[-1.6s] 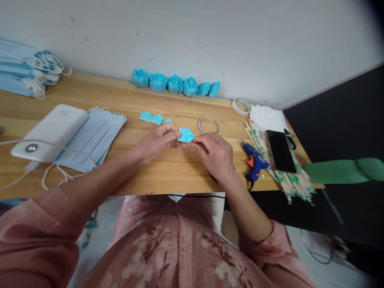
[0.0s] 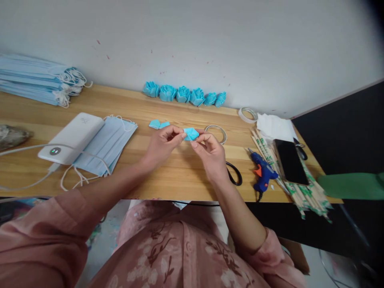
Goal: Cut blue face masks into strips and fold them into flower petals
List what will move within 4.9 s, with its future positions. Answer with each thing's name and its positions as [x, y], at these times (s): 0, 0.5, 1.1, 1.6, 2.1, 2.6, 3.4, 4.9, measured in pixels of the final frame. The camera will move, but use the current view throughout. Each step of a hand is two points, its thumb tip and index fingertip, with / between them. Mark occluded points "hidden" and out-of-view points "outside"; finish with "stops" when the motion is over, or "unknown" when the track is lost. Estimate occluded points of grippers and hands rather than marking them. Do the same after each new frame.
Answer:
small white tape piece: hidden hidden hidden hidden hidden [188, 135] [189, 137] [193, 142]
small white tape piece: hidden hidden hidden hidden hidden hidden [209, 151] [198, 148]
right hand: [191, 143]/[197, 144] [190, 141]/[197, 143] [192, 141]/[198, 143] [192, 140]/[205, 134] [194, 140]/[200, 133] [223, 137]/[222, 133] [212, 150]/[211, 152] [200, 148]/[198, 149]

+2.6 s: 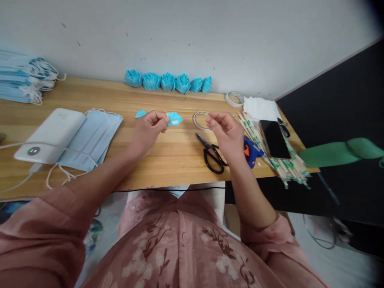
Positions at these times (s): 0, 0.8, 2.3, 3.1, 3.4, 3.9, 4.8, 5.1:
folded blue mask petal: [174, 118] [175, 120] [181, 123] [176, 123] [176, 124] [175, 128] [176, 131] [176, 131]
small white tape piece: hidden [199, 138] [187, 134] [194, 129] hidden hidden hidden hidden
left hand: [169, 119]/[165, 124] [170, 119]/[166, 126] [178, 123]/[173, 127] [174, 121]/[169, 127] [174, 123]/[172, 129] [173, 126]/[172, 131] stops
right hand: [209, 120]/[208, 117] [202, 136]/[201, 138] [189, 133]/[186, 135] [195, 128]/[195, 130] [179, 122]/[181, 127] [176, 126]/[179, 128] stops

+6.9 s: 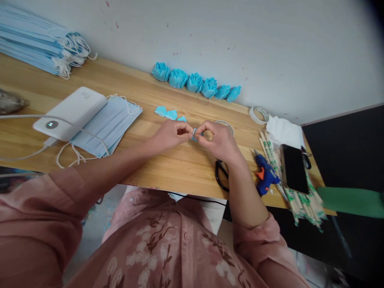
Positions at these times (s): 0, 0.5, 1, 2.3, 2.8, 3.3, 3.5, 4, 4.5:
folded blue mask petal: [194, 135] [196, 132] [196, 131] [198, 130] [200, 122] stops
left hand: [192, 135]/[191, 138] [191, 134]/[189, 135] [193, 132]/[189, 135] [194, 127]/[190, 130] [195, 123]/[188, 127] [193, 125]/[189, 129] [192, 124]/[188, 127] [192, 125]/[187, 130] [195, 126]/[188, 132]
right hand: [197, 136]/[197, 137] [195, 133]/[195, 131] [199, 126]/[197, 115] [201, 125]/[200, 110] [198, 127]/[199, 108] [196, 130]/[197, 107] [200, 125]/[204, 103] [198, 128]/[200, 106] [199, 126]/[200, 107]

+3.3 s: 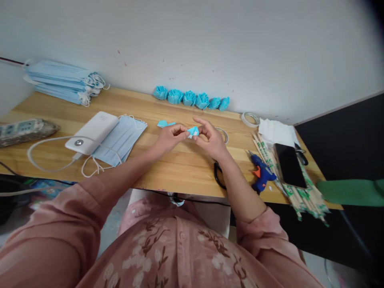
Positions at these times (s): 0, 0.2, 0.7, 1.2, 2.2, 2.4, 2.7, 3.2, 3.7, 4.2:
right hand: [192, 137]/[191, 119] [196, 133]/[197, 115] [194, 136]/[194, 118] [195, 134]/[194, 119] [191, 135]/[190, 122] [191, 133]/[189, 123] [196, 128]/[192, 122] [196, 129]/[192, 123] [192, 136]/[191, 122] [190, 139]/[188, 125]

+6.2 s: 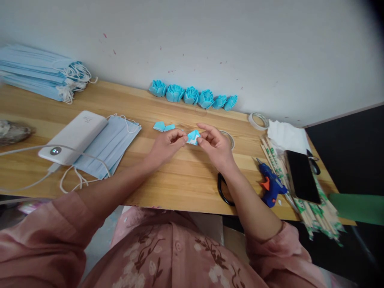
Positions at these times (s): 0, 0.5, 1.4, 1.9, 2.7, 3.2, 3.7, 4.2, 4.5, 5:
folded blue mask petal: [193, 138] [172, 112] [191, 130] [194, 137] [182, 134] [162, 118] stops
blue face mask: [110, 146] [110, 146] [110, 146] [110, 146] [110, 146] [110, 146] [110, 146] [110, 146] [103, 137] [95, 129]
left hand: [187, 139]/[184, 144] [165, 116]/[163, 123] [188, 128]/[180, 134] [189, 136]/[185, 140] [181, 135]/[184, 132] [173, 142]/[178, 136] [126, 148]/[119, 145] [131, 142]/[124, 144] [126, 137]/[125, 141] [85, 89]/[107, 104]
right hand: [197, 139]/[196, 126] [210, 130]/[209, 122] [210, 128]/[204, 123] [200, 136]/[197, 127] [230, 122]/[231, 115] [223, 124]/[224, 119] [217, 128]/[217, 122] [215, 128]/[215, 123] [215, 129]/[214, 124] [206, 129]/[206, 124]

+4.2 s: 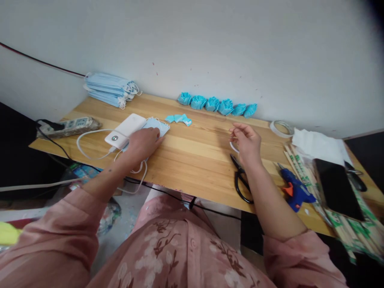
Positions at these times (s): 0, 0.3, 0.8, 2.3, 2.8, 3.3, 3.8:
blue face mask: [154, 127] [151, 127] [161, 114] [219, 129] [223, 140] [234, 130] [239, 125]
left hand: [162, 137]/[156, 139] [159, 134]/[157, 138] [148, 96]/[155, 107] [201, 118]/[205, 122] [212, 130]/[206, 136] [209, 131]/[201, 138] [197, 109]/[199, 124]
right hand: [234, 129]/[234, 126] [234, 130]/[233, 127] [226, 129]/[225, 126] [239, 152]/[233, 144] [252, 122]/[235, 123] [253, 119]/[250, 124] [263, 123]/[254, 120]

